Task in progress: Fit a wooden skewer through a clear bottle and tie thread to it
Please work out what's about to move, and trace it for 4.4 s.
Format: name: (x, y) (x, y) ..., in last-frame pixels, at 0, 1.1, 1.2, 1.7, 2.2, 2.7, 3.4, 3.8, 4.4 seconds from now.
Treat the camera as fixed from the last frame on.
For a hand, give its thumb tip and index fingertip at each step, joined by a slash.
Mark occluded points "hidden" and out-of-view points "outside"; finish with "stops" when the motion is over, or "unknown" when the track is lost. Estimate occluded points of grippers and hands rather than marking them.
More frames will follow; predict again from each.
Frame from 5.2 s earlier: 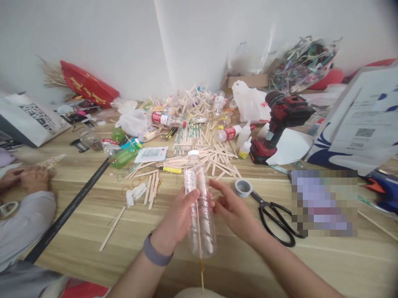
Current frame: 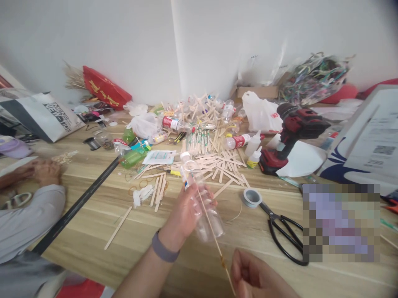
clear plastic bottle with white cap: (200, 201) (176, 204) (178, 204) (191, 208) (185, 207) (179, 206) (190, 211) (173, 207) (190, 215)
wooden skewer with rubber band: (215, 238) (171, 241) (172, 240) (185, 245) (176, 247) (172, 246) (181, 253) (166, 249) (183, 254)
white plastic ring on thread: hidden (305, 198) (295, 198) (221, 193) (247, 200) (286, 204) (230, 200) (317, 207) (218, 198)
left hand: (199, 181)/(199, 182) (187, 195)/(185, 194) (188, 193)/(186, 194) (204, 202)/(201, 198) (197, 201)/(193, 198) (192, 199)/(188, 198) (207, 210)/(201, 201) (188, 200)/(182, 198) (210, 216)/(201, 207)
right hand: (230, 274)/(243, 280) (310, 190)/(320, 216) (302, 189)/(309, 215) (225, 186)/(234, 208) (254, 193)/(261, 220) (297, 197)/(309, 227) (234, 193)/(243, 216) (324, 195)/(338, 229) (220, 195)/(230, 216)

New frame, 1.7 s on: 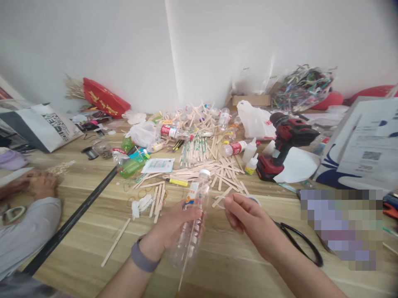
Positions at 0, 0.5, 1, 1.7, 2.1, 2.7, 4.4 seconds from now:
clear plastic bottle with white cap: (191, 219) (185, 219) (178, 217) (190, 222) (173, 218) (190, 227) (162, 228)
wooden skewer with rubber band: (185, 259) (176, 262) (172, 261) (181, 268) (166, 265) (183, 269) (156, 272)
white plastic ring on thread: (220, 203) (246, 210) (283, 213) (229, 210) (313, 214) (217, 209) (293, 229)
left hand: (203, 213)/(201, 208) (197, 212)/(193, 208) (192, 210)/(188, 208) (207, 221)/(200, 211) (188, 211)/(181, 208) (210, 227)/(201, 217) (178, 229)/(170, 205)
right hand: (223, 196)/(233, 218) (252, 203)/(260, 229) (293, 205)/(307, 236) (232, 203)/(243, 226) (318, 203)/(334, 236) (219, 205)/(230, 226) (302, 215)/(318, 250)

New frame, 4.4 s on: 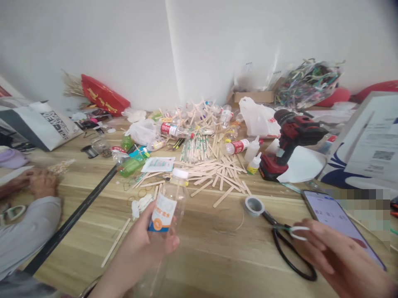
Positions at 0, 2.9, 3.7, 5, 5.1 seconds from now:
clear plastic bottle with white cap: (162, 230) (172, 223) (185, 203) (189, 207) (189, 208)
wooden skewer with rubber band: (155, 277) (166, 274) (191, 249) (191, 254) (191, 256)
white plastic ring on thread: (299, 233) (293, 242) hidden hidden hidden
left hand: (179, 232)/(170, 206) (186, 214)/(181, 206) (185, 187)/(190, 186) (190, 190)/(197, 188) (190, 191)/(197, 188)
right hand: (310, 219)/(325, 255) (289, 240)/(301, 270) (195, 293)/outside (209, 234)/(207, 232) (211, 229)/(209, 225)

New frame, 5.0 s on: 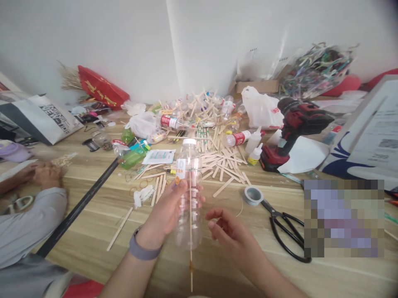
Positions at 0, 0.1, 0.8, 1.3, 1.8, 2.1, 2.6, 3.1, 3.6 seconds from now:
clear plastic bottle with white cap: (188, 195) (189, 196) (183, 199) (180, 194) (185, 193) (185, 193) (182, 194) (188, 206) (185, 210)
wooden skewer with rubber band: (191, 238) (191, 240) (181, 243) (183, 237) (191, 236) (189, 236) (183, 239) (184, 248) (180, 252)
white plastic ring on thread: hidden hidden (207, 220) (204, 223) (203, 222) (204, 214) (206, 200) (208, 186) (215, 187)
left hand: (190, 179)/(197, 178) (190, 180)/(197, 178) (183, 177)/(199, 182) (176, 171)/(190, 176) (179, 172)/(191, 175) (180, 172)/(192, 175) (179, 174)/(194, 176) (193, 192)/(206, 190) (200, 204)/(196, 197)
right hand: (208, 221)/(207, 220) (210, 217)/(209, 214) (213, 206)/(211, 215) (205, 227)/(200, 230) outside/(201, 284) (195, 287)/(196, 294) (216, 210)/(204, 214) (208, 191)/(208, 198) (221, 189)/(222, 202)

